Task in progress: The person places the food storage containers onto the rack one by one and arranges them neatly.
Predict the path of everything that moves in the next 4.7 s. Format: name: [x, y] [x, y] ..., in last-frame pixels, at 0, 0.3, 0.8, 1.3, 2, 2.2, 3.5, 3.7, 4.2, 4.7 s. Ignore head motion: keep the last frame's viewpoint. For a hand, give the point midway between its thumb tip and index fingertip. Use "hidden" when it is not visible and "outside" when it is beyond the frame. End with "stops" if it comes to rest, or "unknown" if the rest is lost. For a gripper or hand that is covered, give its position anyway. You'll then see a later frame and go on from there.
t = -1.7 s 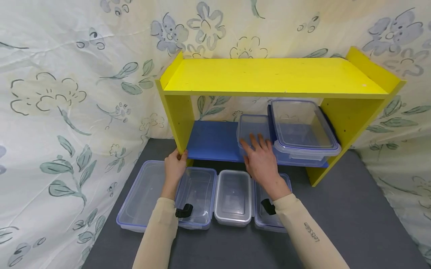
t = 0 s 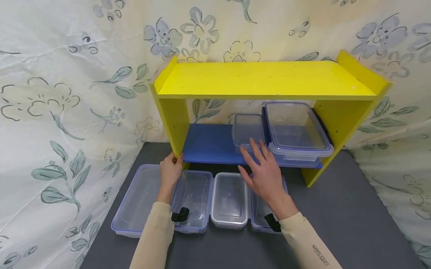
right hand: [242, 157] [244, 170] [253, 181] [260, 187] [272, 196] [274, 197] [288, 212] [290, 212] [291, 214] [295, 216]

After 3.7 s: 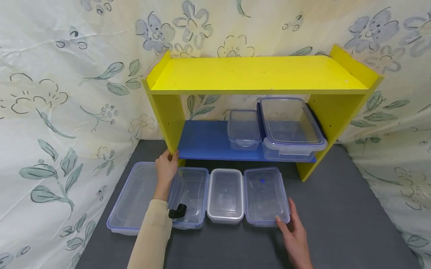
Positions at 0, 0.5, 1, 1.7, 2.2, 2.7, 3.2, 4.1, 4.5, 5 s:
medium clear container with blue rim and blue valve: [266, 196] [266, 196] [267, 198] [266, 196] [266, 194] [259, 192] [244, 187] [222, 177] [216, 175] [211, 167]
right hand: [286, 207] [287, 210] [291, 211] [291, 212] [292, 211] [286, 208] [273, 201] [249, 190] [242, 189] [234, 182]

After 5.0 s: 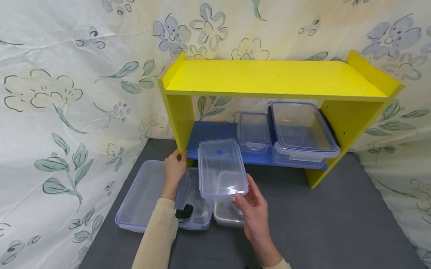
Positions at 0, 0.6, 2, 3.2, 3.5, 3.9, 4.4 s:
medium clear container with blue rim and blue valve: [222, 169] [220, 159] [216, 145] [216, 136] [217, 134] stops
right hand: [243, 185] [237, 173] [231, 157] [230, 146] [230, 144] [231, 142] [232, 140]

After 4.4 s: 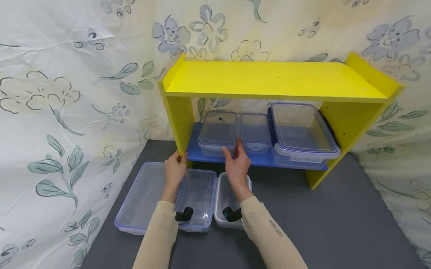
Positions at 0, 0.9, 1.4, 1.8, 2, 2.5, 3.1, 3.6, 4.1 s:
right hand: [232, 142] [236, 151] [241, 160] [244, 172] [244, 178] [249, 193] [250, 203] [249, 206] [251, 209]

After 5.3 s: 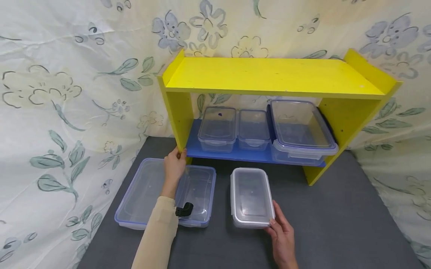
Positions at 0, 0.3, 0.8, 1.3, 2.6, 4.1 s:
clear container with white-rimmed lid: [252, 197] [259, 196] [269, 194] [277, 191] [315, 165] hidden
right hand: [274, 210] [282, 210] [295, 213] [304, 212] [345, 195] unknown

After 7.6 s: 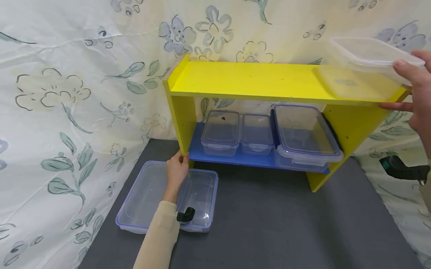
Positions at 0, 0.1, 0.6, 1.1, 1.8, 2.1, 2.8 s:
right hand: [403, 57] [403, 57] [416, 71] [420, 116] [334, 160] [303, 175] [255, 196]

